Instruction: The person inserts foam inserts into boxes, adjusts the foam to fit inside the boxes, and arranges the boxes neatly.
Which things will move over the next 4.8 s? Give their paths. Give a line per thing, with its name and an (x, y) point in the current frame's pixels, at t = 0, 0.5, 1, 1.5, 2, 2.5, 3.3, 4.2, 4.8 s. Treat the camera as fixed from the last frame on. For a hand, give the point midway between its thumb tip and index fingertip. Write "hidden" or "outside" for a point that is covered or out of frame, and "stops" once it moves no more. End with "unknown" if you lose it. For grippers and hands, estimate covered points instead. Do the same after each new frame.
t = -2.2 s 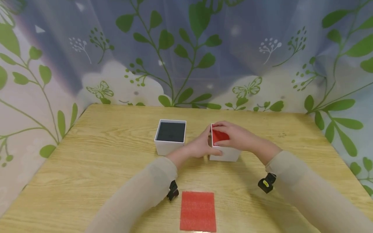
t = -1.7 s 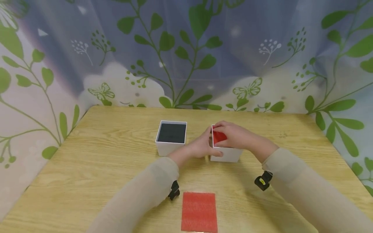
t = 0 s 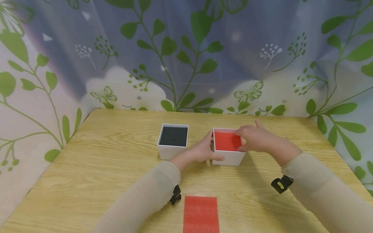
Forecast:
right hand: (233, 142) (236, 144) (234, 144) (229, 143) (229, 154) (226, 161) (204, 199) (194, 211) (197, 213)

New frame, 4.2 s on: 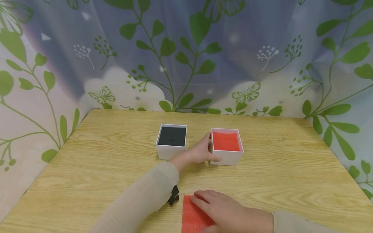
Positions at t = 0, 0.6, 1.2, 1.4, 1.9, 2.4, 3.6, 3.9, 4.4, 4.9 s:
red square foam sheet: (199, 215) (202, 212) (214, 202) (219, 200) (226, 194) (229, 190) (235, 174) (233, 156) (227, 168) (233, 180)
right hand: (193, 210) (195, 212) (208, 200) (213, 197) (221, 190) (223, 186) (230, 170) (229, 155) (225, 150) (223, 164)

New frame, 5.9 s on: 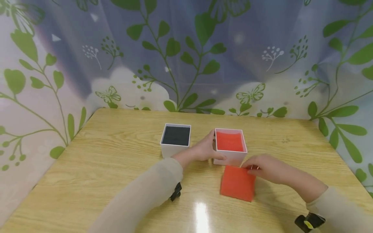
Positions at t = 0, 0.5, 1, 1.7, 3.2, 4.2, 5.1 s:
red square foam sheet: (238, 183) (241, 146) (236, 137) (230, 138) (226, 139) stops
right hand: (242, 169) (250, 148) (246, 140) (235, 129) (214, 137) stops

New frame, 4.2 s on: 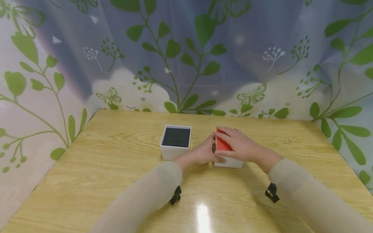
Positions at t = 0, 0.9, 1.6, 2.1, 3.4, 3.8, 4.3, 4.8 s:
right hand: (213, 141) (214, 141) (215, 141) (214, 140) (217, 135) (217, 133) (228, 129) (240, 139)

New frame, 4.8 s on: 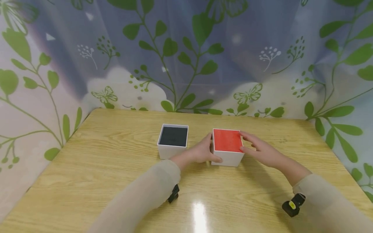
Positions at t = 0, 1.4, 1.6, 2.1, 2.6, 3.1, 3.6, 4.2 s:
right hand: (237, 138) (236, 140) (236, 139) (235, 139) (230, 135) (218, 133) (219, 132) (224, 132)

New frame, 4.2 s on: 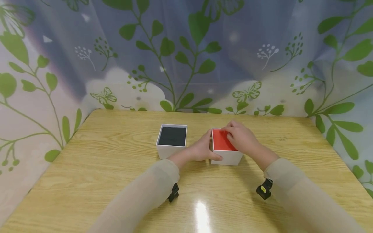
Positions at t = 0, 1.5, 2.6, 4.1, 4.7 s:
right hand: (223, 131) (216, 132) (220, 148) (233, 149) (239, 145)

